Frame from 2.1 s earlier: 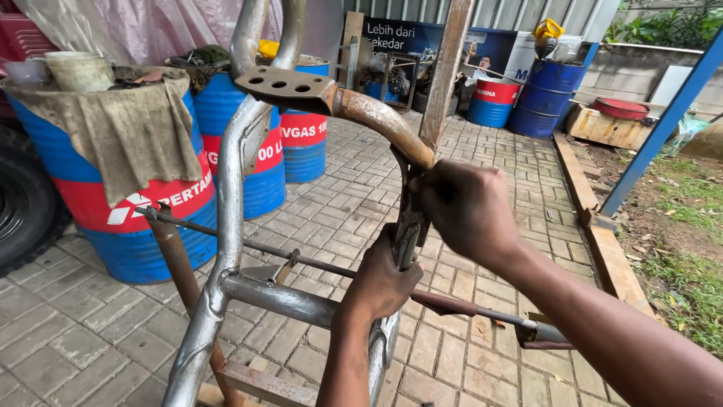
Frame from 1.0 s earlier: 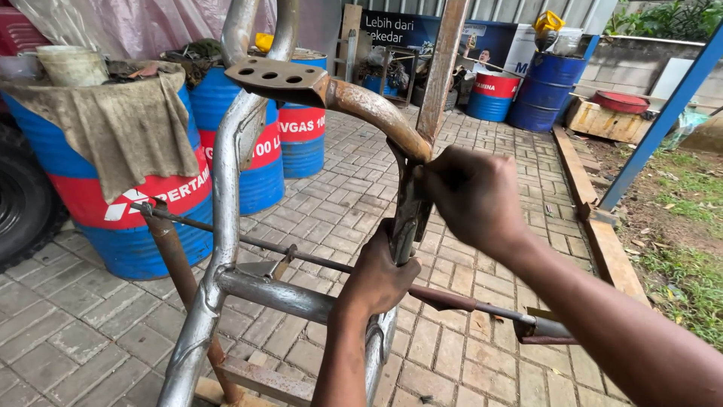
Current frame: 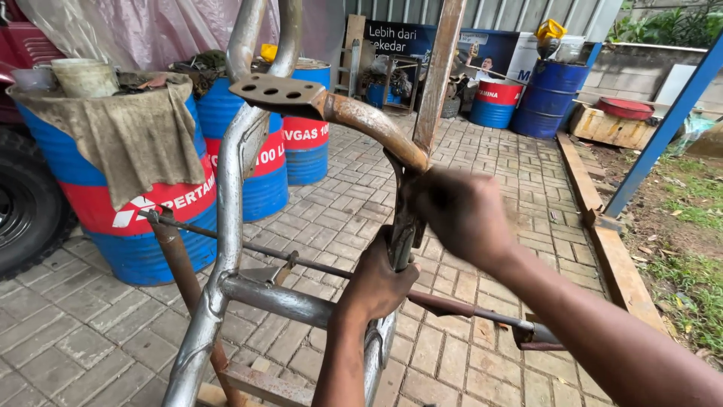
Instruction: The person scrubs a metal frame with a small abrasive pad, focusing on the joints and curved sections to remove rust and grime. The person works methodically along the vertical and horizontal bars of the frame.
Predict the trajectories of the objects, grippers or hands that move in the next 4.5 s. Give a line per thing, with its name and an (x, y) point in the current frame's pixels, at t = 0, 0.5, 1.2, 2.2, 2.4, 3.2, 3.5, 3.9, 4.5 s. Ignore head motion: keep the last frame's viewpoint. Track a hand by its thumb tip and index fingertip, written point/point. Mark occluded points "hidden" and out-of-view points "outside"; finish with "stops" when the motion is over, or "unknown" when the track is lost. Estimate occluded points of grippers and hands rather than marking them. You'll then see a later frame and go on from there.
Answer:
small dark abrasive pad: (438, 209) (447, 204) (421, 225) (414, 224) (409, 238) (437, 260) (437, 259) (438, 230) (428, 219)
left hand: (410, 269)/(405, 255) (410, 269)/(404, 254) (409, 266)/(405, 253) (408, 269)/(405, 253) (410, 265)/(402, 252) (393, 211)/(409, 250) (419, 222)/(411, 244) (413, 221)/(418, 228) (411, 217)/(414, 234)
right hand: (416, 196)/(409, 196) (418, 195)/(411, 194) (402, 221)/(403, 224) (402, 223)/(398, 224) (395, 236)/(392, 236) (434, 262)/(436, 248) (435, 258)/(437, 261) (436, 220)/(437, 229) (435, 212)/(429, 217)

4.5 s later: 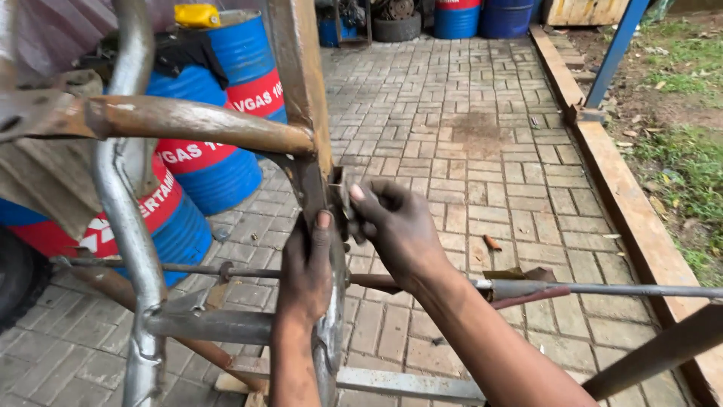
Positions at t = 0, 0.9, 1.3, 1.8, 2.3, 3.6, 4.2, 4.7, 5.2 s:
small dark abrasive pad: (348, 200) (345, 204) (351, 226) (347, 208) (349, 223) (352, 203) (350, 209) stops
left hand: (319, 210)/(338, 220) (318, 221)/(329, 244) (315, 221)/(326, 234) (318, 229)/(329, 250) (318, 225)/(328, 246) (320, 223)/(332, 238) (317, 223)/(331, 234) (318, 222)/(331, 240) (316, 217)/(332, 233)
right hand: (352, 191)/(351, 196) (352, 193)/(360, 201) (352, 214)/(359, 217) (351, 196)/(361, 200) (349, 206)/(359, 208) (356, 190)/(362, 193) (355, 200)/(360, 201) stops

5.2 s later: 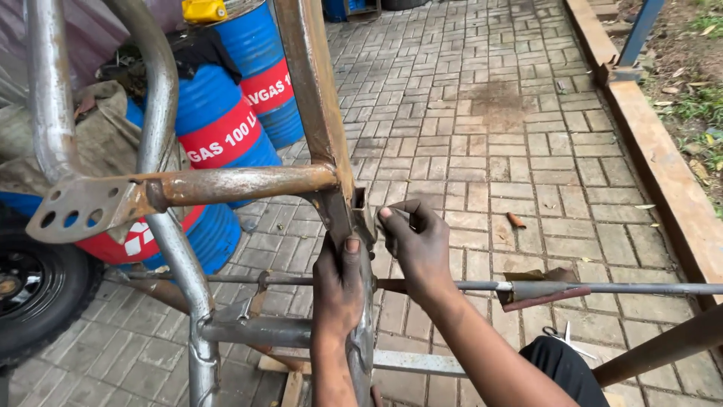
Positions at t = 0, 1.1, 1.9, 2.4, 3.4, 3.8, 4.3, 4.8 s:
small dark abrasive pad: (380, 220) (388, 222) (390, 243) (389, 232) (389, 241) (380, 240) (389, 243) (394, 212)
left hand: (348, 234)/(362, 243) (349, 239)/(359, 221) (337, 240)/(359, 241) (335, 243)/(363, 225) (330, 235)/(360, 235) (329, 236)/(359, 239) (340, 239)/(359, 238) (342, 242)/(361, 231)
right hand: (385, 213)/(385, 216) (377, 212)/(382, 217) (380, 236)/(386, 242) (378, 222)/(382, 223) (375, 228)/(378, 237) (368, 228)/(371, 233) (377, 236)/(387, 252) (381, 198)/(391, 215)

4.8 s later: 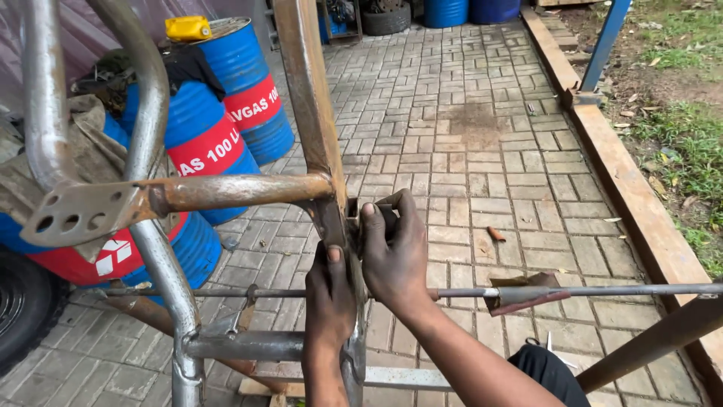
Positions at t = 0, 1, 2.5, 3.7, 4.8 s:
small dark abrasive pad: (384, 218) (380, 231) (387, 241) (387, 245) (378, 261)
left hand: (334, 249)/(351, 238) (322, 243)/(336, 236) (319, 243)/(359, 239) (320, 245)/(359, 231) (306, 251)/(366, 259)
right hand: (372, 205)/(381, 221) (374, 222)/(377, 233) (382, 230)/(385, 245) (381, 233)/(382, 246) (378, 266)/(378, 265)

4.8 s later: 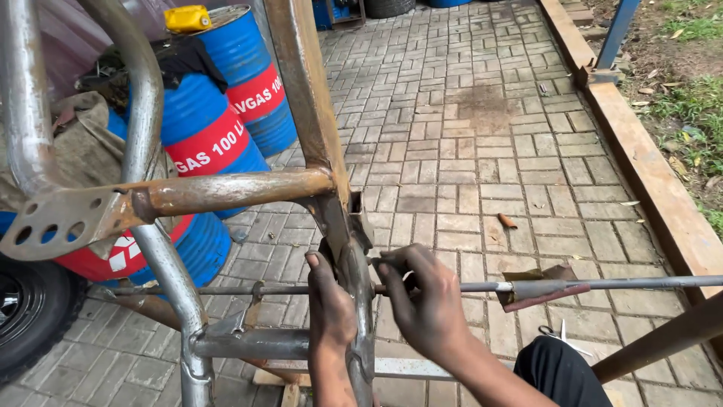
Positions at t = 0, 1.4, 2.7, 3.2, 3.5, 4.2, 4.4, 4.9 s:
small dark abrasive pad: (384, 262) (375, 290) (342, 285) (348, 287) (350, 302) (349, 291) (355, 310) (350, 332)
left hand: (308, 254)/(372, 259) (294, 262)/(329, 223) (292, 260)/(347, 235) (295, 263)/(357, 247) (292, 261)/(328, 231) (281, 267)/(315, 236) (287, 266)/(311, 239) (287, 263)/(316, 236)
right hand: (385, 267)/(384, 266) (378, 292)/(372, 297) (360, 290)/(337, 286) (360, 290)/(342, 289) (359, 304)/(358, 322) (361, 295)/(358, 305) (371, 306)/(360, 334) (353, 337)/(346, 349)

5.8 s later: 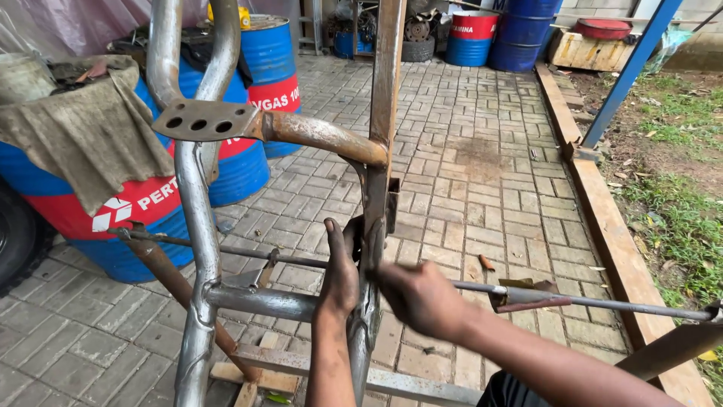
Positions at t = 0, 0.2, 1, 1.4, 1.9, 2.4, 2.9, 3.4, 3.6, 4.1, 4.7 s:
small dark abrasive pad: (375, 274) (375, 268) (377, 276) (372, 306) (370, 308) (359, 314) (350, 315) (350, 317) (359, 304) (356, 268) (361, 248)
left hand: (325, 224)/(359, 209) (332, 213)/(365, 205) (322, 224)/(365, 209) (322, 222)/(372, 208) (322, 221)/(370, 209) (322, 221)/(362, 208) (313, 216)/(369, 207) (307, 218)/(371, 208) (314, 218)/(369, 210) (307, 222)/(368, 210) (312, 214)/(372, 205)
right hand: (377, 275)/(369, 287) (376, 279)/(374, 287) (376, 283)/(372, 290) (371, 312)/(370, 324) (370, 315)/(365, 322) (364, 317)/(356, 327) (365, 321)/(358, 329) (363, 320)/(351, 326) (360, 301)/(349, 309) (373, 276)/(346, 278) (376, 257)/(362, 254)

